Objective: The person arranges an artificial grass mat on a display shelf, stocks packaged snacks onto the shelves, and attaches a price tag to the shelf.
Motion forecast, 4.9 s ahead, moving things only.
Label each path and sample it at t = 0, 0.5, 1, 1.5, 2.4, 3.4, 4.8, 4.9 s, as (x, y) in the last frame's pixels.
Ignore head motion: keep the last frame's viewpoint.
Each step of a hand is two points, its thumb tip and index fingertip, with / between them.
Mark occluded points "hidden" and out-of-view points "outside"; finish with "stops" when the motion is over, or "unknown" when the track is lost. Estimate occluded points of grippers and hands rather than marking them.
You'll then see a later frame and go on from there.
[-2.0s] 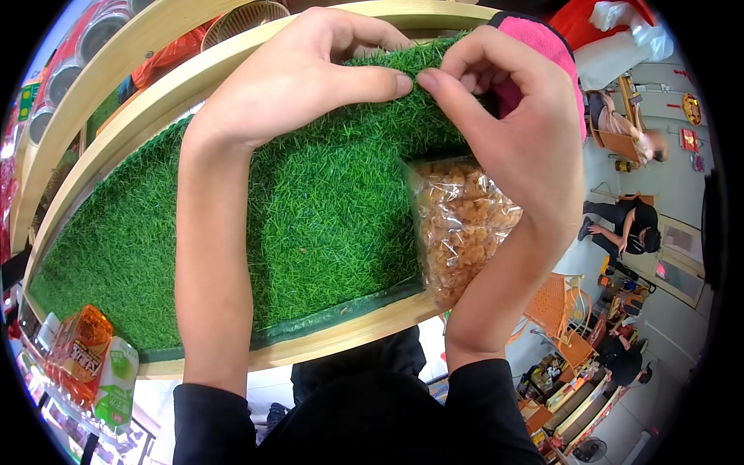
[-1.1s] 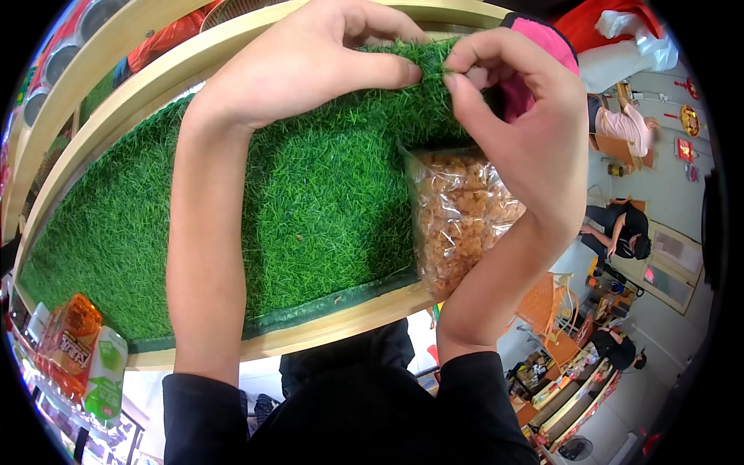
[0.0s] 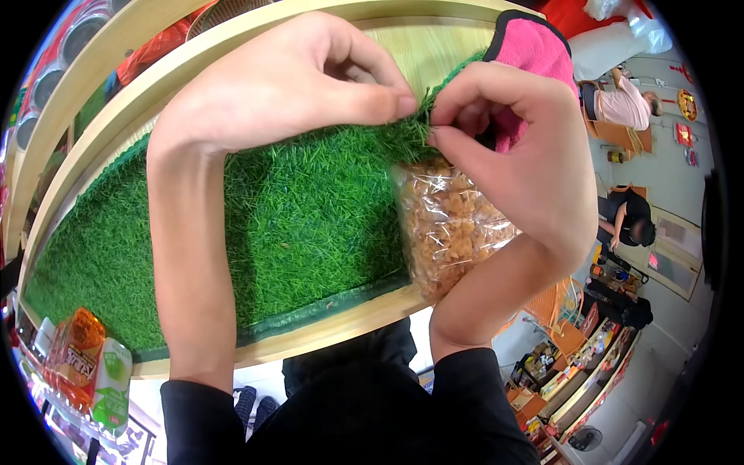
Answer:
green artificial grass mat: (285, 227) (275, 229) (287, 225) (294, 215) (280, 221) (273, 223) (292, 248) (235, 261)
left hand: (400, 106)/(397, 103) (400, 120)/(398, 117) (387, 81)/(390, 76) (360, 48)/(377, 45) (391, 49)/(404, 67) (417, 49)/(420, 69) (385, 65)/(387, 19) (361, 59)/(355, 24)
right hand: (450, 133)/(449, 121) (466, 138)/(466, 126) (437, 98)/(426, 76) (447, 95)/(450, 80) (447, 111)/(461, 98) (432, 97)/(448, 90) (503, 82)/(502, 43) (638, 249)/(641, 182)

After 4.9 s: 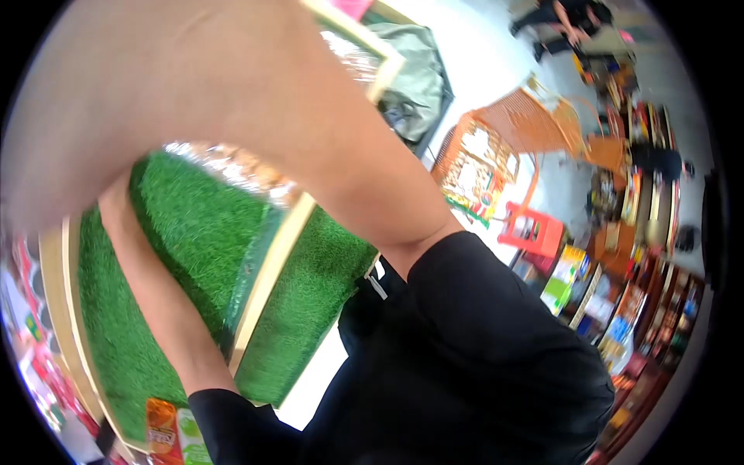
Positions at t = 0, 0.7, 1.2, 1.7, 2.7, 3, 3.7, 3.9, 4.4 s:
clear pack of brown pastries with white label: (468, 180) (468, 180) (468, 180) (468, 180) (472, 202) (464, 215) (361, 400) (265, 451) (201, 295)
left hand: (125, 119)/(109, 110) (173, 173)/(156, 135) (351, 83)/(300, 65) (463, 158)/(451, 141) (471, 220)/(463, 221) (462, 217)/(441, 223) (398, 401)/(352, 419) (341, 440)/outside (266, 332)/(209, 344)
right hand: (47, 124)/(55, 94) (491, 258)/(491, 258) (489, 170)/(488, 173) (474, 190)/(476, 188) (487, 205)/(484, 203) (478, 214)/(474, 209) (424, 373)/(401, 367) (355, 421)/(315, 423) (290, 264)/(277, 232)

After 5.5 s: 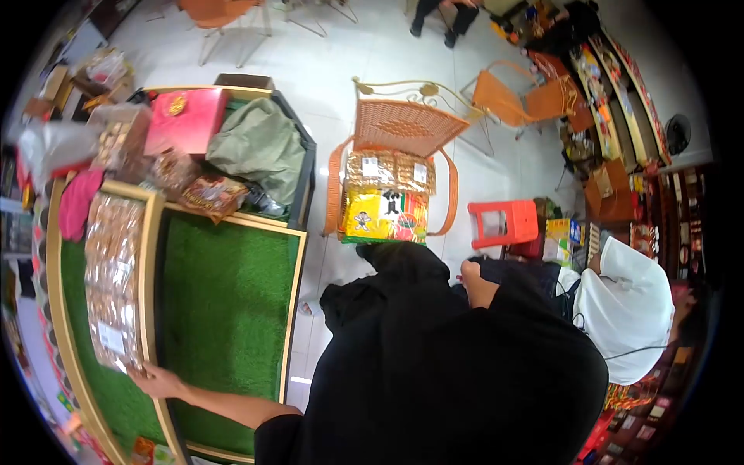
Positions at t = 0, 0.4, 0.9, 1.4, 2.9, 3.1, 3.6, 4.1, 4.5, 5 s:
clear pack of brown pastries with white label: (415, 173) (415, 173) (413, 173) (418, 188) (415, 228) (406, 259) (376, 348) (380, 383) (267, 423) (130, 427)
left hand: (140, 363)/(125, 365) (156, 348)/(157, 360) (407, 195)/(400, 185) (396, 192)/(391, 179) (386, 218)/(383, 212) (379, 264)/(377, 253) (365, 383)/(354, 377) (365, 414)/(358, 411) (268, 458)/(261, 454) (146, 464)/(140, 460)
right hand: (456, 260)/(459, 266) (431, 207)/(431, 214) (422, 178)/(432, 179) (419, 202)/(422, 201) (445, 239)/(445, 243) (436, 270)/(436, 271) (412, 328)/(412, 323) (396, 368)/(402, 354) (282, 410)/(284, 400) (166, 435)/(143, 424)

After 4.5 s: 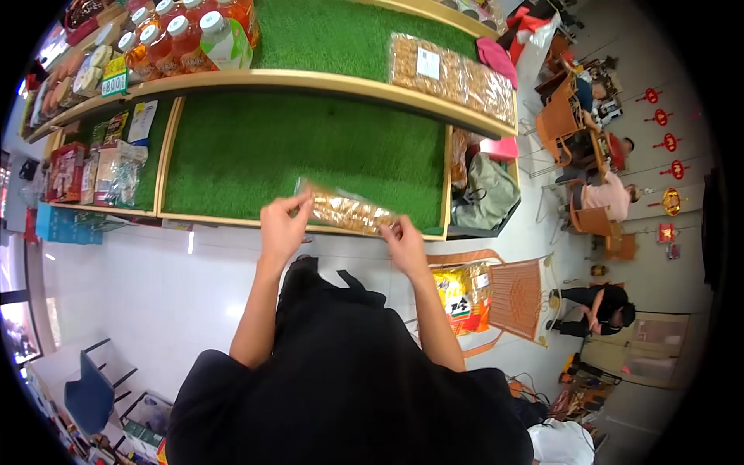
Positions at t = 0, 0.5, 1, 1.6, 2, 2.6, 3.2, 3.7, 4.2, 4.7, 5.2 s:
clear pack of brown pastries with white label: (346, 210) (349, 33) (358, 40) stops
clear pack of brown pastries with white label: (479, 280) (479, 280) (479, 280) (479, 280) (479, 280) (479, 280) (467, 285) (455, 290) (387, 285) (300, 164) (281, 61)
left hand: (309, 205)/(307, 196) (299, 22)/(301, 16) (328, 15)/(324, 2) (348, 62)/(334, 40) (350, 63)/(335, 44) (460, 278)/(459, 279) (466, 279)/(458, 270) (445, 292)/(444, 285) (372, 285)/(366, 293) (265, 189)/(266, 172) (241, 85)/(242, 75)
right hand: (384, 229)/(394, 232) (369, 81)/(389, 61) (279, 98)/(286, 68) (412, 305)/(411, 305) (391, 332)/(387, 333) (464, 310)/(468, 312) (463, 303)/(469, 300) (458, 302)/(461, 306) (412, 284)/(412, 280) (320, 216)/(334, 183) (299, 113)/(324, 72)

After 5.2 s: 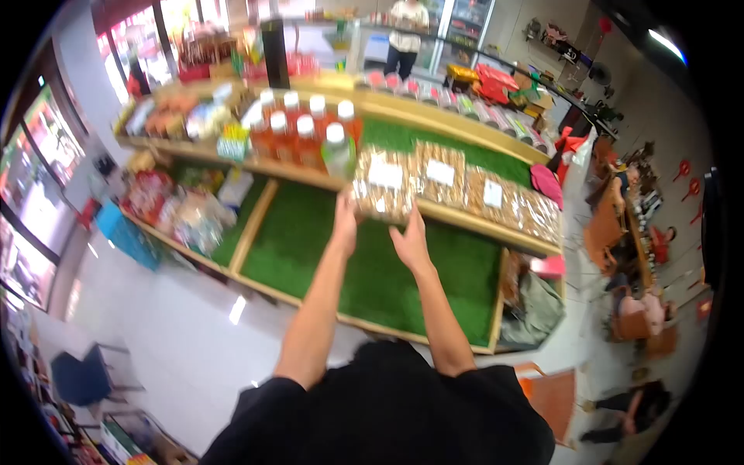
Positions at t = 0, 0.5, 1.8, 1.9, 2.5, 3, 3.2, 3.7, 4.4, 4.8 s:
clear pack of brown pastries with white label: (384, 183) (387, 159) stops
left hand: (354, 197)/(352, 187) (352, 175)/(326, 178) (330, 213)/(338, 207) (353, 216)/(362, 209) (410, 160)/(404, 144) (416, 184)/(409, 169) (458, 231)/(452, 207) (486, 342)/(485, 332) (485, 352)/(478, 343) (499, 371)/(494, 369)
right hand: (395, 229)/(417, 200) (412, 189)/(421, 172) (390, 216)/(388, 202) (407, 236)/(406, 224) (490, 424)/(495, 421) (476, 422)/(478, 418) (466, 435)/(466, 432) (492, 431)/(489, 428) (449, 460)/(446, 457) (509, 442)/(506, 440)

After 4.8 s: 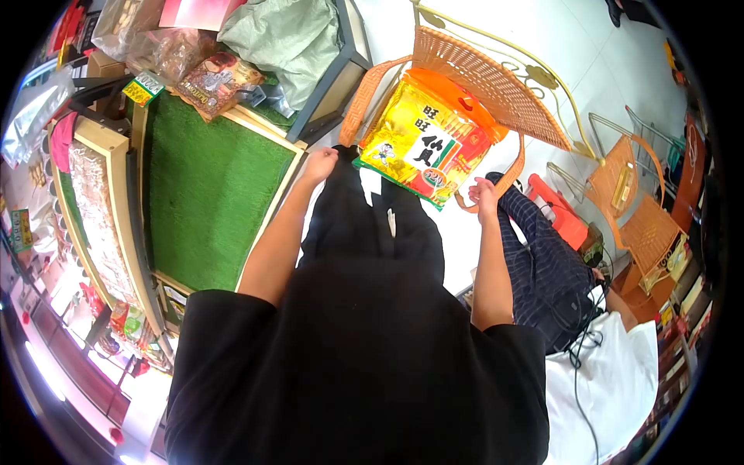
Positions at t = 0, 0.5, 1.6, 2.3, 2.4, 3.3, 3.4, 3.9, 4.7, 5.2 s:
large yellow rice cracker bag: (428, 142) (431, 137) (414, 172) (185, 174) (176, 185) (233, 170) (236, 167) (234, 168) (223, 167) (223, 167)
left hand: (334, 157)/(333, 155) (380, 150)/(370, 134) (369, 168)/(370, 157) (196, 214)/(200, 203) (190, 219)/(194, 211) (232, 206)/(233, 207) (232, 206)/(232, 207) (232, 203)/(236, 205) (303, 151)/(305, 155) (427, 193)/(437, 191)
right hand: (478, 184)/(473, 180) (459, 178)/(471, 176) (486, 205)/(491, 212) (215, 158)/(219, 148) (190, 163)/(191, 151) (365, 156)/(373, 148) (389, 167)/(395, 161) (450, 239)/(452, 238) (510, 249)/(508, 242) (528, 252)/(528, 240)

